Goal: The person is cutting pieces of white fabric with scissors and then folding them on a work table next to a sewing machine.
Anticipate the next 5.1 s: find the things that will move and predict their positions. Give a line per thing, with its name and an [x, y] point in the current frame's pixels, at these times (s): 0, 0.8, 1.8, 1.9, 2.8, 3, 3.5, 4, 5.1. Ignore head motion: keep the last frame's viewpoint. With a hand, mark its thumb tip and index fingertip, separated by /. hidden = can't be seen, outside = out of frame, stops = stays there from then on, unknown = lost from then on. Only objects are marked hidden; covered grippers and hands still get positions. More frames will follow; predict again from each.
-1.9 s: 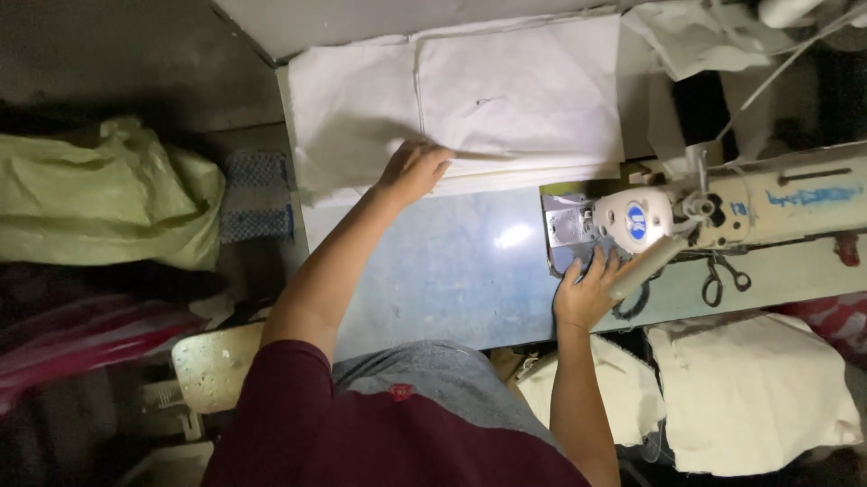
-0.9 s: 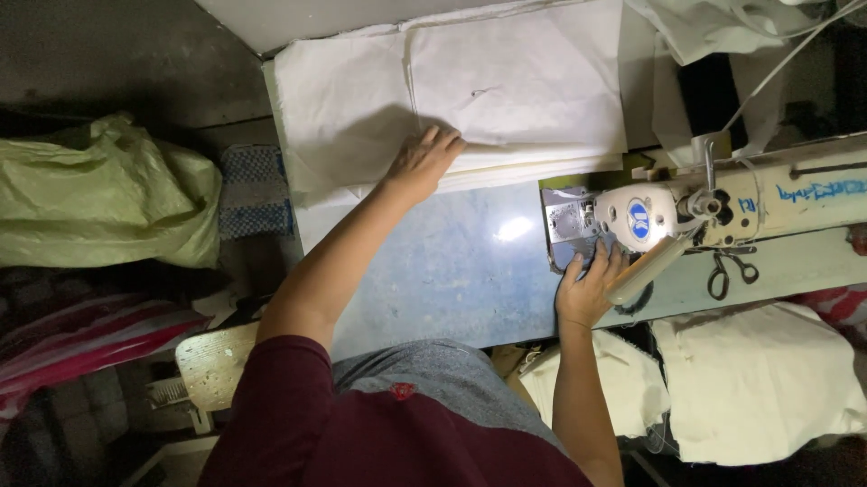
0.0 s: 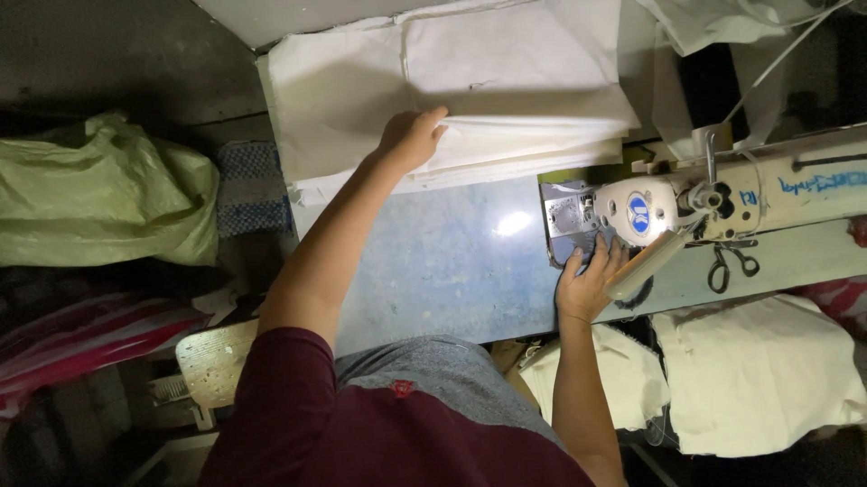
folded white fabric sheets: [504, 74] [503, 82] [489, 73] [483, 104] [424, 263] [449, 276] [460, 272] [524, 271] [514, 279]
large black-handled tailor's shears: [635, 287] [635, 287] [635, 287] [635, 287] [635, 287] [635, 287] [644, 284] [655, 375] [443, 437]
left hand: [440, 128]/[446, 119] [453, 158]/[450, 139] [443, 133]/[433, 142] [429, 160]/[427, 170] [365, 342]/[369, 313] [305, 339]/[298, 323] [433, 332]/[431, 295] [497, 324]/[500, 285] [405, 332]/[414, 339]
right hand: [580, 250]/[600, 237] [580, 249]/[599, 238] [580, 255]/[593, 242] [577, 257]/[582, 246] [527, 302]/[539, 302] [547, 311]/[563, 309] [614, 300]/[647, 301] [629, 375]/[639, 372] [451, 467]/[447, 436]

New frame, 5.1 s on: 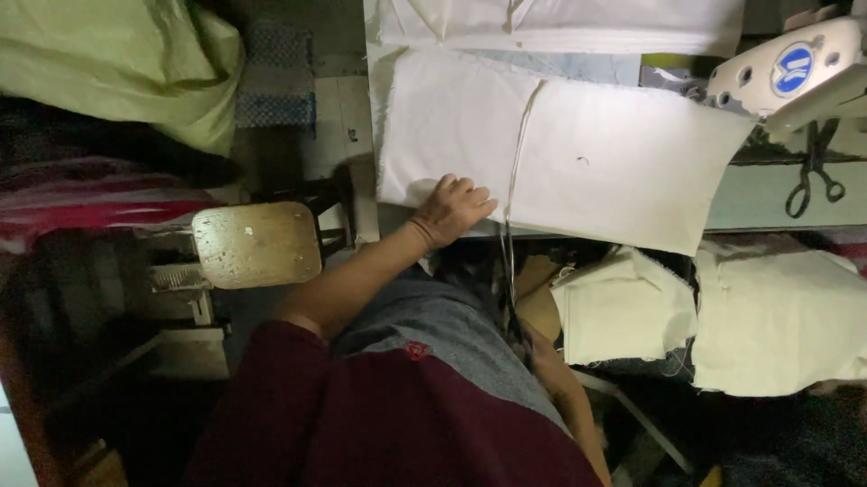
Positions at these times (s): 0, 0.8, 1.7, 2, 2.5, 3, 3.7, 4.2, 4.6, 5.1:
folded white fabric sheets: [596, 162] [593, 163] [594, 160] [598, 159] [612, 166] [612, 166] [612, 166] [605, 161] [521, 171] [529, 134]
white fabric offcut: hidden hidden hidden hidden [438, 142] [421, 144] [681, 316] [641, 315] stops
large black-handled tailor's shears: [512, 298] [496, 248] [495, 196] [500, 160] [507, 140] [554, 175] [744, 415] [696, 357] [597, 253] [580, 275]
left hand: [478, 196]/[486, 204] [484, 201]/[479, 206] [468, 208]/[476, 211] [467, 209]/[462, 217] [468, 222]/[465, 209] [405, 179]/[369, 163] [674, 319]/[708, 283] [585, 203]/[602, 169] [508, 209]/[526, 177] [518, 179]/[528, 143]
right hand: [507, 336]/[499, 313] [464, 301]/[477, 304] [469, 241]/[480, 248] [473, 184]/[476, 200] [491, 171]/[494, 192] [519, 224]/[530, 235] [678, 407]/[661, 419] [627, 356]/[628, 359] [569, 286]/[575, 278] [548, 307]/[559, 305]

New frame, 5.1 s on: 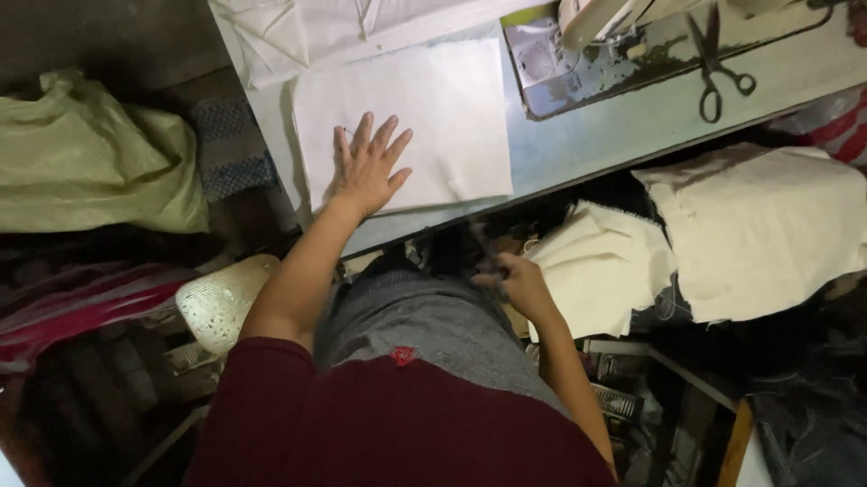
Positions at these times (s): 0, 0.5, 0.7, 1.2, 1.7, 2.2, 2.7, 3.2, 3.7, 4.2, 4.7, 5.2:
large black-handled tailor's shears: [481, 241] [526, 269] [515, 269] [506, 260] [515, 244] [508, 214] [506, 175] [508, 127] [503, 254] [505, 261] [514, 221] [509, 226]
left hand: [409, 169]/[409, 132] [467, 199]/[471, 182] [469, 194]/[469, 182] [469, 192]/[469, 187] [467, 195]/[471, 185] [465, 194]/[467, 190] [457, 188]/[459, 184] [444, 180]/[447, 180] [460, 179]/[454, 180] [461, 177]/[460, 175] [468, 186]/[462, 182] [460, 191]/[457, 190]
right hand: [480, 281]/[493, 276] [555, 316]/[517, 317] [535, 320]/[511, 324] [537, 302]/[491, 299] [556, 276]/[527, 284] [533, 236]/[508, 248] [504, 193]/[507, 208] [509, 152]/[513, 178] [525, 301]/[499, 288] [529, 310]/[497, 293] [562, 256]/[510, 255] [535, 261]/[506, 268]

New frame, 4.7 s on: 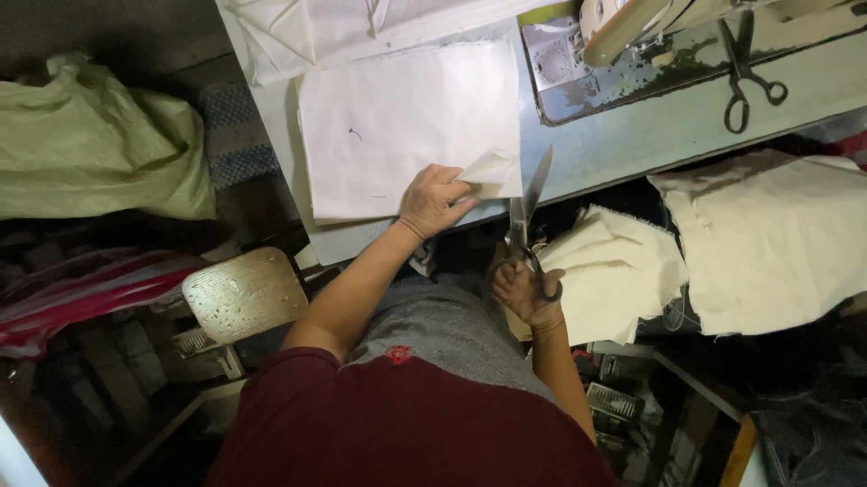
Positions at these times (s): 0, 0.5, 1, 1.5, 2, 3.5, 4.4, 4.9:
folded white fabric sheets: [410, 130] [411, 137] [409, 151] [408, 155] [405, 143] [410, 155] [403, 153] [402, 153]
large black-handled tailor's shears: [522, 233] [517, 237] [511, 217] [509, 187] [589, 166] [594, 115] stops
left hand: [475, 196]/[470, 192] [467, 201]/[463, 200] [443, 204]/[447, 201] [409, 194]/[415, 190] [459, 206]/[455, 213] [404, 259]/[409, 256] [357, 97]/[347, 84] [360, 99]/[358, 82]
right hand: [569, 273]/[515, 268] [540, 276]/[511, 280] [541, 254]/[504, 259] [533, 213]/[502, 228] [566, 188]/[579, 190] [458, 264]/[447, 242] [491, 87]/[501, 78] [486, 94]/[496, 77]

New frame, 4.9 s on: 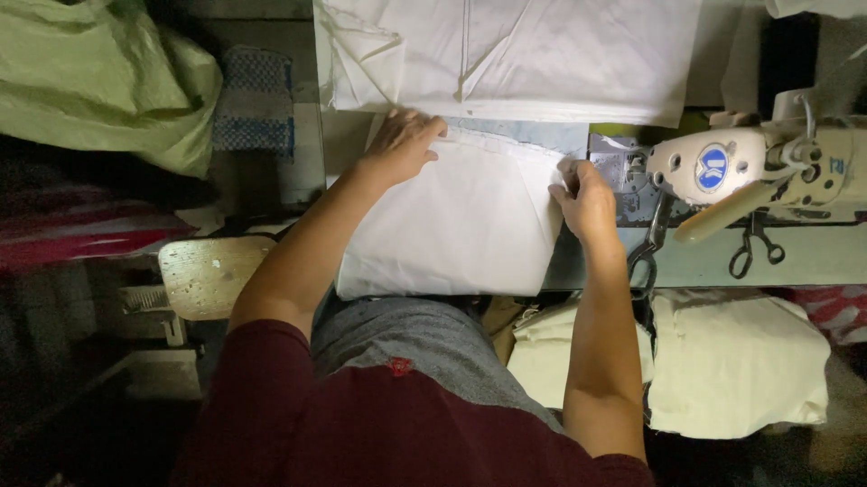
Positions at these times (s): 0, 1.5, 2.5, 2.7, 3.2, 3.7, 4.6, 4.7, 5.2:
folded white fabric sheets: [454, 211] [445, 233] [455, 222] [455, 222] [455, 220] [464, 225] [457, 231] [457, 234] [442, 291]
left hand: [434, 155]/[438, 140] [373, 194]/[373, 175] [543, 181]/[545, 164] [543, 182]/[545, 165] [543, 182]/[544, 175] [567, 199]/[569, 192] [381, 198]/[377, 179] [374, 197]/[368, 180] [297, 364]/[308, 346]
right hand: [553, 189]/[567, 178] [554, 251]/[563, 246] [549, 239]/[551, 235] [546, 239]/[549, 236] [539, 234]/[545, 235] [560, 212]/[569, 214] [590, 227]/[596, 232] [591, 228]/[598, 232] [626, 379]/[634, 376]

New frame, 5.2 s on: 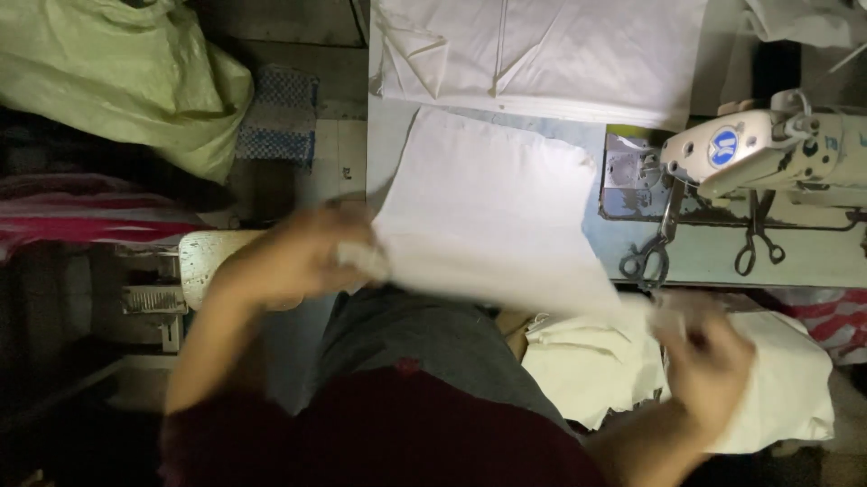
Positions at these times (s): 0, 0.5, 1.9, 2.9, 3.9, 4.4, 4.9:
folded white fabric sheets: [490, 237] [492, 306] [508, 207] [510, 209] [499, 196] [538, 165] [560, 82]
left hand: [368, 278]/[384, 255] [350, 348]/[366, 321] [600, 159]/[598, 160] [597, 184]/[598, 174] [455, 132]/[445, 115] [420, 49]/[435, 53] unknown
right hand: [660, 319]/[667, 314] [676, 353]/[674, 336] [584, 201]/[585, 205] [600, 188]/[611, 195] [633, 206]/[652, 212] [792, 151]/[789, 115] [630, 266]/[587, 222]

